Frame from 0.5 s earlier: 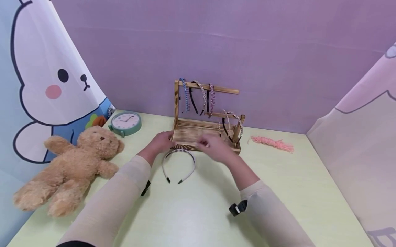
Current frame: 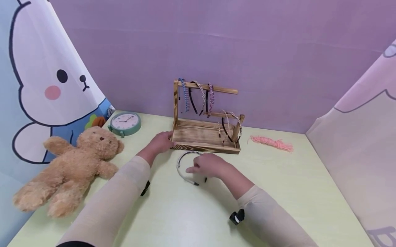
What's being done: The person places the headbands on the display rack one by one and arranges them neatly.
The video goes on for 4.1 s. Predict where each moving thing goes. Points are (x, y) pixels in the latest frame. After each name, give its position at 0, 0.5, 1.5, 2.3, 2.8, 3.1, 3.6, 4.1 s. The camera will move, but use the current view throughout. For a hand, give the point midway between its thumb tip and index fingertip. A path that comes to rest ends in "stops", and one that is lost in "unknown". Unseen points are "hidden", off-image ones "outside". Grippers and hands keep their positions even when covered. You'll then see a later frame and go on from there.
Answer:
pale pink toothed headband: (189, 165) (192, 166) (224, 135) (250, 89) (229, 89) (221, 93) (218, 100) (217, 100)
right hand: (190, 174) (184, 178) (229, 145) (249, 103) (229, 105) (220, 110) (216, 117) (218, 116)

